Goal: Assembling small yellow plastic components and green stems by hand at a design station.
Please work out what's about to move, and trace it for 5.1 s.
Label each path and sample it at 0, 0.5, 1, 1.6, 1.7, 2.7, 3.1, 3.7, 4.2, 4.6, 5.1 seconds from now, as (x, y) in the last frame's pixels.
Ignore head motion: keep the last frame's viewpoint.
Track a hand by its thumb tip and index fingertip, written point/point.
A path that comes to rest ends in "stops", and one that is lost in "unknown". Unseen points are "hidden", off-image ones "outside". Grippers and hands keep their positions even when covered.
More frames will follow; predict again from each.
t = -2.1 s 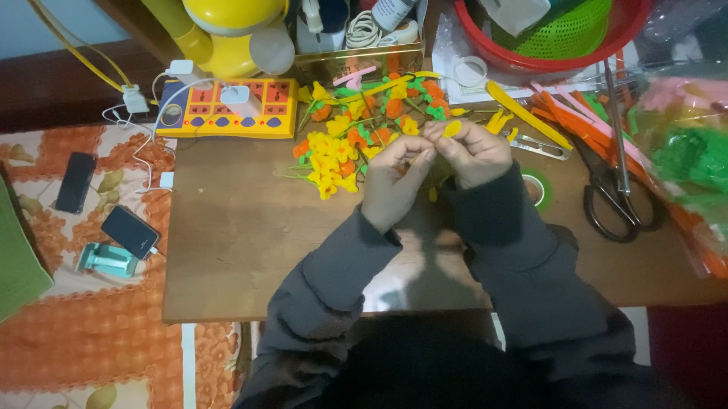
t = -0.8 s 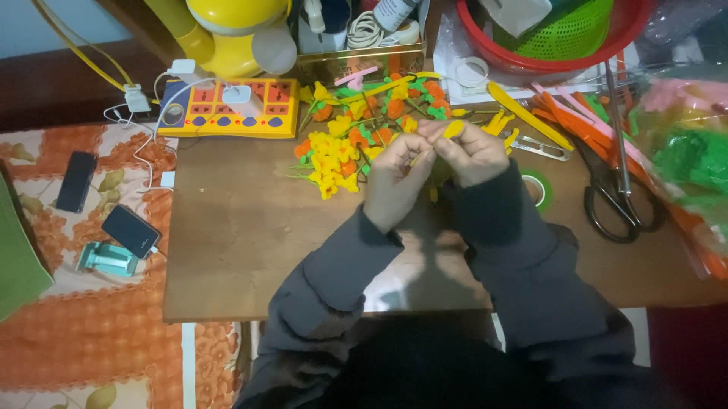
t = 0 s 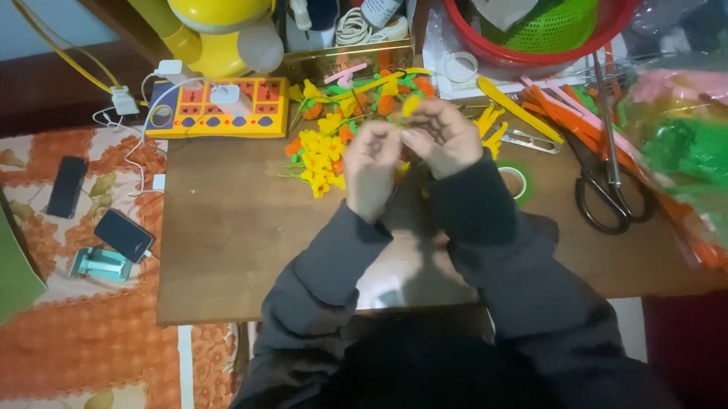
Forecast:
yellow flower bud on green stem: (408, 109) (419, 119) (433, 121) (429, 122) (426, 122) (435, 124) (440, 128) (443, 127) (439, 127) stops
left hand: (394, 133)/(400, 130) (405, 139)/(408, 134) (413, 146)/(418, 141) (409, 144)/(416, 139) (407, 143)/(413, 138) (416, 147)/(419, 145) (417, 150)/(423, 149) (418, 148)/(422, 149) (415, 147)/(417, 147) (417, 149)/(421, 150) (416, 152)/(421, 153)
right hand: (403, 136)/(410, 109) (403, 140)/(414, 117) (424, 129)/(419, 122) (426, 130)/(426, 132) (425, 132)/(425, 128) (429, 133)/(418, 125) (432, 140)/(424, 132) (431, 143)/(423, 140) stops

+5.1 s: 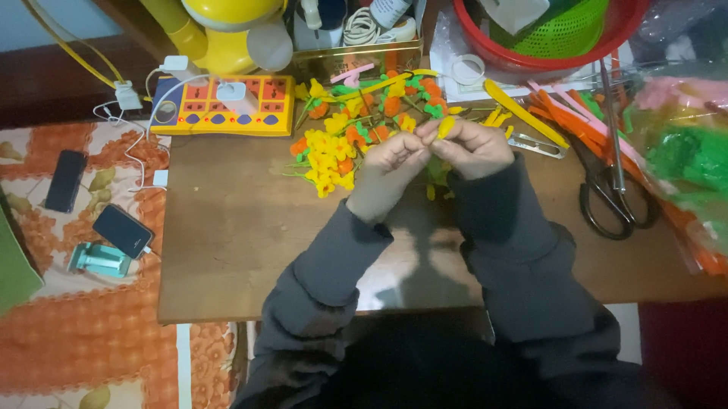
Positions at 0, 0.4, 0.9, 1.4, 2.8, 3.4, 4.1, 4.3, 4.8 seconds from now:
yellow flower bud on green stem: (445, 128) (444, 133) (423, 127) (417, 126) (443, 134) (437, 127) (443, 127) (445, 124) (454, 123)
left hand: (424, 154)/(429, 155) (428, 147)/(432, 137) (423, 152)/(424, 147) (423, 147)/(417, 142) (427, 157)/(427, 153) (428, 154)/(427, 148) stops
right hand: (436, 142)/(430, 140) (432, 145)/(431, 143) (447, 136)/(436, 122) (434, 137)/(427, 126) (428, 144)/(426, 133) (425, 143)/(431, 145) (430, 143)/(433, 143) (438, 140)/(432, 144) (447, 140)/(433, 131)

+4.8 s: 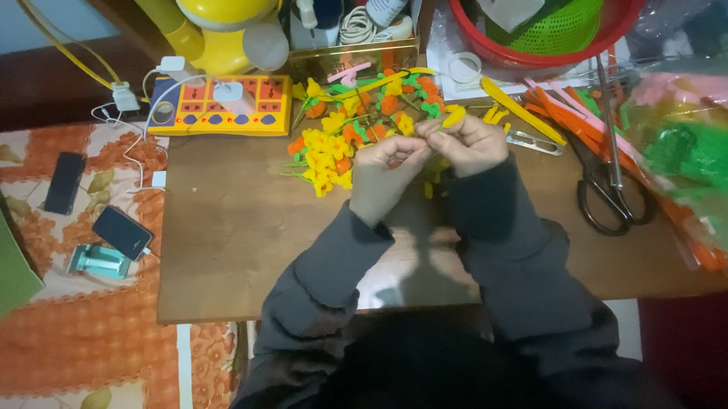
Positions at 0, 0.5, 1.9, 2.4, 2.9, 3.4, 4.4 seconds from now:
yellow flower bud on green stem: (450, 120) (453, 123) (448, 120) (435, 127) (409, 128) (395, 129) (403, 130)
left hand: (429, 150)/(426, 142) (427, 151)/(426, 140) (429, 152)/(425, 145) (419, 145)/(419, 131) (409, 140)/(413, 139) (404, 135)/(402, 138) (411, 146)/(411, 144)
right hand: (444, 138)/(430, 129) (444, 129)/(431, 118) (442, 138)/(429, 138) (426, 143)/(433, 166) (413, 147)/(411, 153) (405, 154)/(404, 149) (408, 150)/(405, 150)

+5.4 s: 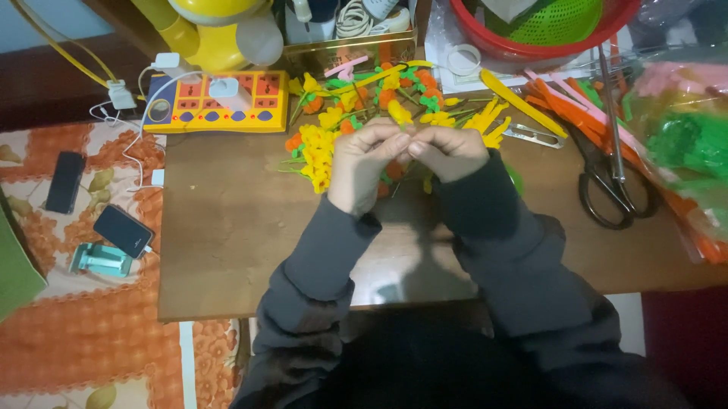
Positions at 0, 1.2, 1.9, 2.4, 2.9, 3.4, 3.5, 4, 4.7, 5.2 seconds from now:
yellow flower bud on green stem: (402, 118) (400, 118) (385, 114) (375, 112) (383, 109) (374, 117) (374, 119) (374, 121) (376, 122) (389, 127)
small metal thread snips: (532, 134) (532, 134) (532, 134) (530, 135) (566, 135) (448, 176) (431, 190) (417, 180) (420, 181) hidden
left hand: (406, 136)/(404, 138) (404, 137)/(403, 138) (401, 132)/(397, 134) (391, 127)/(385, 131) (395, 132)/(397, 129) (385, 120)/(394, 112) (386, 120)/(397, 114) (391, 123)/(400, 115) (390, 125)/(401, 116) (383, 122)/(387, 121)
right hand: (405, 142)/(403, 153) (406, 148)/(402, 155) (530, 128)/(524, 114) (543, 153)/(544, 126) (577, 154)/(570, 131) (442, 194)/(437, 197) (421, 202)/(411, 184) (423, 157)/(387, 146) (416, 157)/(394, 155) (469, 169)/(467, 152)

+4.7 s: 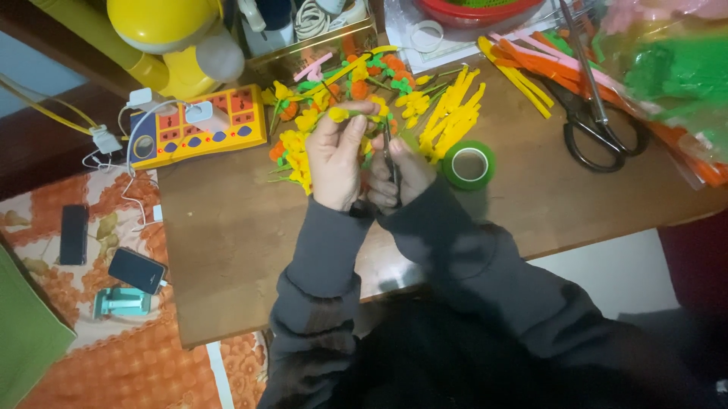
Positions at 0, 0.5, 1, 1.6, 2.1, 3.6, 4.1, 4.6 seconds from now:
yellow flower bud on green stem: (345, 115) (359, 117) (360, 109) (381, 102) (383, 96) (397, 100) (392, 93) (390, 92)
left hand: (359, 114)/(368, 103) (352, 114)/(357, 111) (373, 123)/(377, 125) (385, 132)/(384, 124) (385, 121)/(391, 124) (390, 129)/(393, 129) (389, 124)/(394, 124) (391, 122)/(396, 121)
right hand: (392, 141)/(371, 143) (444, 142)/(440, 125) (425, 121)/(423, 95) (375, 122)/(383, 117) (379, 110)/(386, 119) (380, 118)/(383, 117) (385, 109)/(382, 118) (387, 109)/(394, 120)

